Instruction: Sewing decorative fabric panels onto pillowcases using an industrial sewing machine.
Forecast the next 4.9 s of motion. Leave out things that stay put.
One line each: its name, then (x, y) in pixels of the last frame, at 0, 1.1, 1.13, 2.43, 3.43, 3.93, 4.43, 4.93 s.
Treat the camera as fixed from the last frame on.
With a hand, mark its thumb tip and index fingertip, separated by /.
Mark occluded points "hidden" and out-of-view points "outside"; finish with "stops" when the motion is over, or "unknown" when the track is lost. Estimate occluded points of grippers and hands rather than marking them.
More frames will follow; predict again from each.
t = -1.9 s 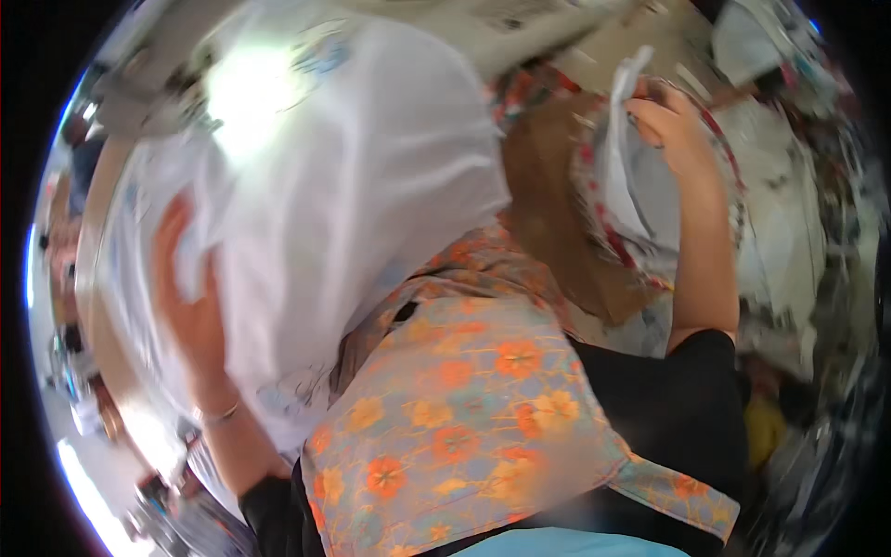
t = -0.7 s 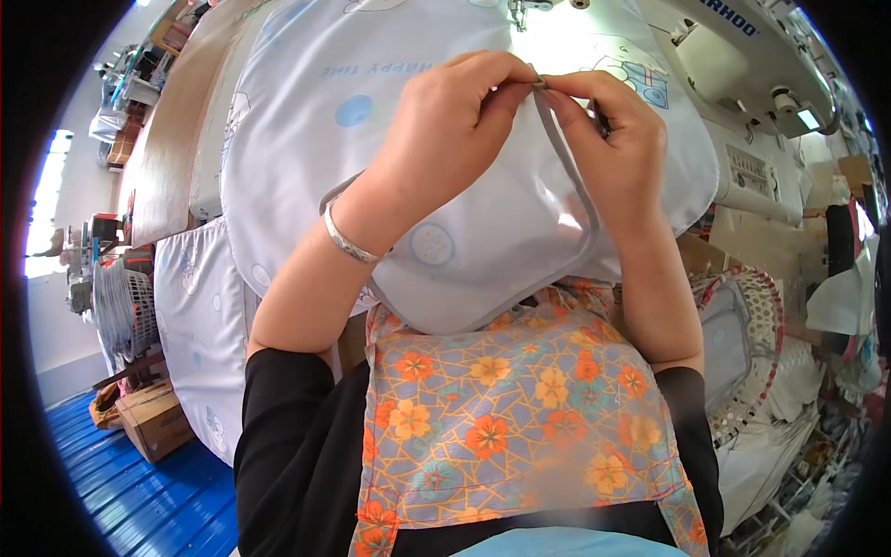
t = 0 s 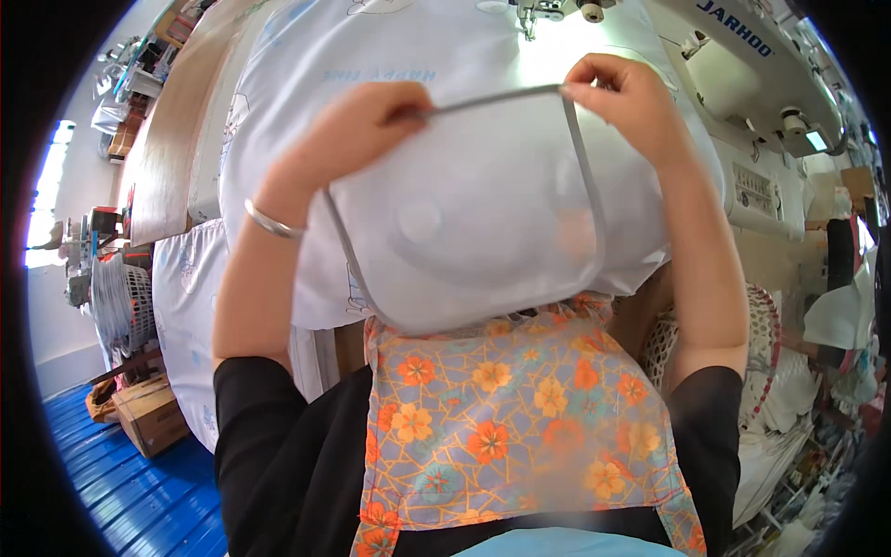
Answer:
pale puppy-print pillowcase fabric: (445, 84) (469, 137) (469, 139) (435, 137) (457, 111) (467, 113) (463, 126) (467, 116)
gray-trimmed fabric pocket panel: (466, 209) (428, 100) (428, 100) (434, 77) (419, 71) (429, 71) (421, 72) (423, 55)
small metal thread snips: hidden (561, 70) (563, 75) (548, 110) (532, 144) (545, 150) (660, 287) (646, 299)
left hand: (421, 116)/(425, 109) (526, 77)/(525, 58) (525, 76)/(525, 57) (250, 191)/(234, 167) (502, 110)/(521, 86) (516, 115)/(538, 92) (518, 121)/(537, 102) (514, 101)/(531, 89)
right hand: (564, 92)/(568, 93) (559, 73)/(543, 54) (562, 75)/(545, 55) (560, 107)/(538, 88) (552, 141)/(528, 117) (558, 151)/(532, 125) (643, 277)/(649, 276) (638, 286)/(635, 290)

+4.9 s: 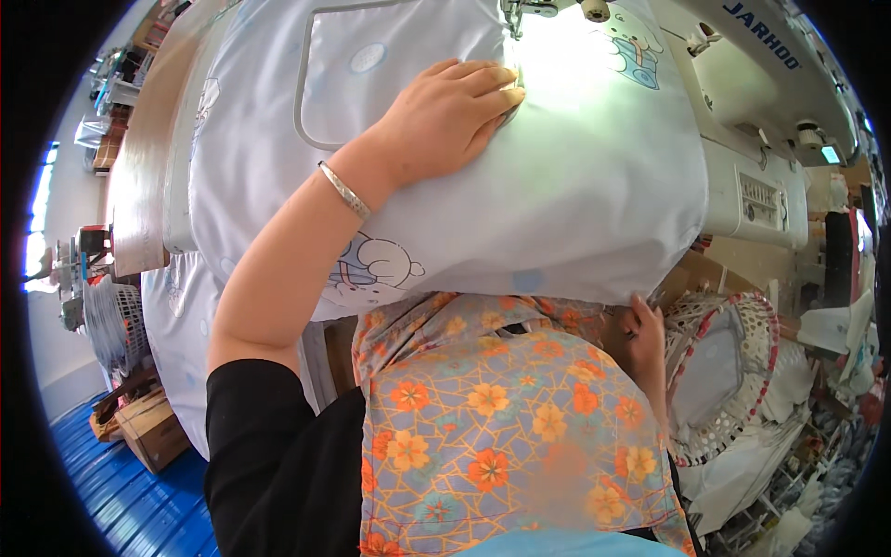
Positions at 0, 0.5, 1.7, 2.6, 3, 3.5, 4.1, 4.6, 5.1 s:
pale puppy-print pillowcase fabric: (445, 125) (458, 128) (455, 147) (450, 163) (458, 165) (455, 157) (455, 151) (471, 160) (477, 141)
gray-trimmed fabric pocket panel: (390, 63) (388, 49) (375, 49) (362, 64) (387, 75) (389, 69) (398, 51) (409, 53) (410, 29)
small metal thread snips: (642, 309) (633, 315) (708, 213) (638, 299) (721, 252) (740, 212) (652, 317) (662, 327) (704, 272)
left hand: (498, 112)/(518, 96) (493, 85)/(514, 68) (490, 61)/(507, 51) (489, 65)/(494, 49) (507, 74)/(502, 58) (499, 79)/(506, 58) (512, 88)/(512, 62) (508, 97)/(519, 72) (490, 77)/(507, 62)
right hand: (634, 295)/(631, 299) (642, 289)/(646, 298) (695, 204)/(709, 161) (601, 301)/(605, 273) (690, 247)/(688, 227) (714, 217)/(714, 194) (673, 285)/(665, 275) (645, 295)/(646, 301) (681, 238)/(695, 231)

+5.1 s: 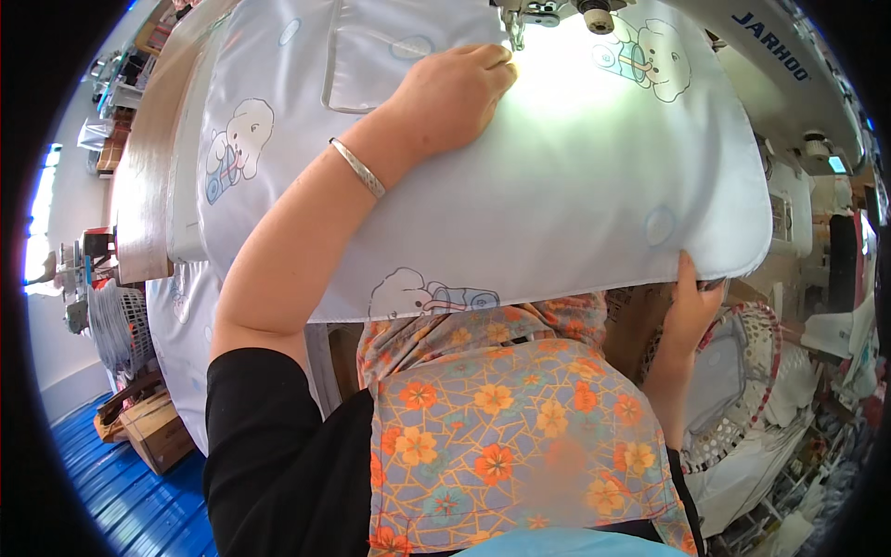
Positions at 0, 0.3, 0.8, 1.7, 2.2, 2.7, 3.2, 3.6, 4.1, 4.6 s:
pale puppy-print pillowcase fabric: (480, 153) (479, 144) (467, 149) (448, 173) (439, 167) (428, 170) (433, 165) (437, 148) (440, 124) (423, 110)
gray-trimmed fabric pocket panel: (411, 39) (405, 34) (390, 38) (377, 55) (387, 72) (394, 72) (411, 80) (405, 65) (413, 30) (400, 23)
small metal thread snips: (707, 284) (718, 249) (725, 167) (633, 286) (714, 219) (532, 143) (543, 150) (540, 125) (542, 91) (550, 76)
left hand: (493, 88)/(510, 72) (492, 76)/(508, 63) (476, 69)/(502, 61) (494, 82)/(500, 67) (515, 84)/(514, 65) (484, 119)/(497, 92) (289, 170)/(309, 143) (288, 154)/(309, 127) (294, 111)/(315, 90) (298, 87)/(313, 67)
right hand: (685, 250)/(699, 243) (690, 223)/(717, 206) (705, 157)/(726, 134) (588, 283)/(585, 274) (680, 214)/(674, 205) (542, 136)/(520, 116) (558, 143)/(530, 129) (553, 117)/(525, 101) (555, 94)/(527, 70) (564, 74)/(536, 52)

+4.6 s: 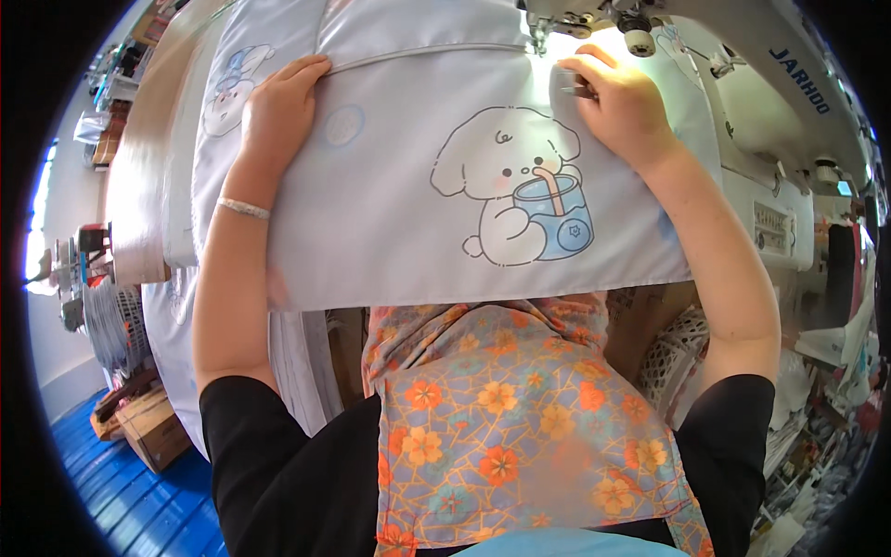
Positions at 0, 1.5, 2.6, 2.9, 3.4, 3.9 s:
pale puppy-print pillowcase fabric: (439, 111) (424, 103) (423, 102) (400, 92) (338, 42) outside
gray-trimmed fabric pocket panel: (422, 19) (409, 9) (409, 9) (409, 9) outside hidden
small metal thread snips: (576, 86) (538, 91) (378, 78) (739, 190) (646, 81) (657, 89)
left hand: (309, 82)/(325, 61) (298, 70)/(296, 69) (303, 72)/(298, 72) (422, 251)/(427, 192) (447, 181)/(448, 165) (444, 44)/(447, 22)
right hand: (590, 85)/(564, 61) (527, 98)/(524, 84) (377, 89)/(387, 73) (715, 179)/(727, 166) (634, 87)/(631, 70) (642, 78)/(634, 69)

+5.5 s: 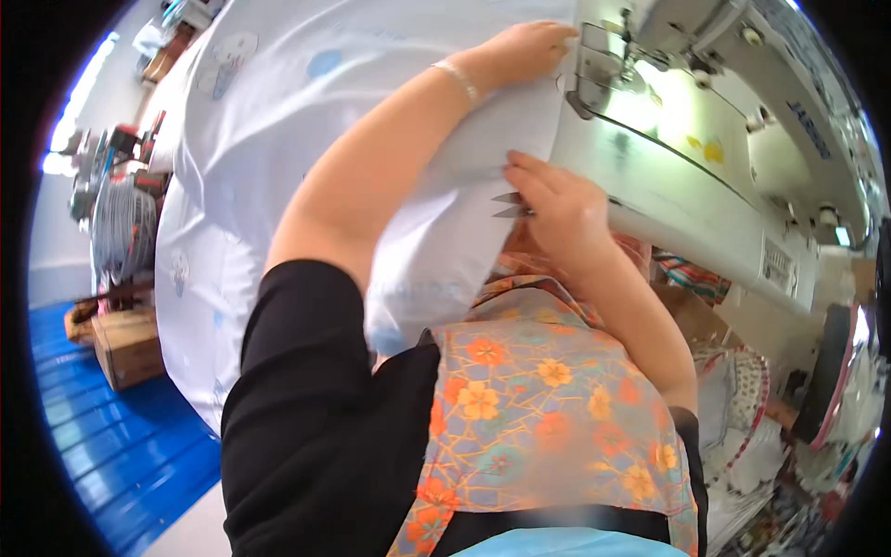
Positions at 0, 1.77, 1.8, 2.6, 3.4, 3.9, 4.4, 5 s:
small metal thread snips: (512, 206) hidden hidden hidden hidden hidden hidden (554, 263)
pale puppy-print pillowcase fabric: (327, 153) (481, 170) (488, 169) (484, 167) (498, 142) stops
gray-trimmed fabric pocket panel: hidden (725, 401) (725, 401) (725, 401) (698, 419) (715, 398) (784, 277) (544, 145)
left hand: (566, 47)/(573, 36) (276, 71)/(261, 66) (279, 70)/(264, 65) (280, 61)/(263, 53) (546, 179)/(574, 149) (742, 553)/(750, 547) unknown
right hand: (540, 207)/(512, 176) (697, 293)/(702, 275) (696, 293)/(702, 275) (700, 308)/(707, 287) (681, 387)/(683, 391) (734, 399)/(734, 397) (688, 271)/(692, 248) (570, 254)/(559, 243)

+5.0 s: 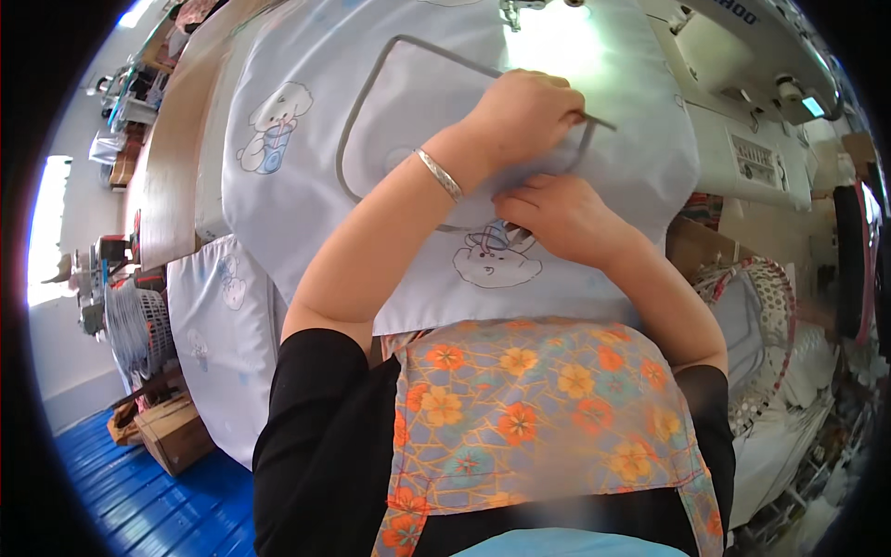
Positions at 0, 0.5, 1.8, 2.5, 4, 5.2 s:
small metal thread snips: (512, 231) (618, 128) (589, 88) (539, 55) (521, 96) (523, 98)
gray-trimmed fabric pocket panel: (439, 125) (518, 193) (482, 162) (407, 90) (430, 63) (430, 64)
left hand: (568, 113)/(571, 102) (543, 110)/(548, 104) (437, 125)/(439, 108) (513, 73)/(513, 47) unknown
right hand: (527, 218)/(511, 210) (576, 107)/(574, 92) (552, 94)/(552, 93) (536, 52)/(530, 41) (537, 95)/(520, 79) (531, 101)/(515, 87)

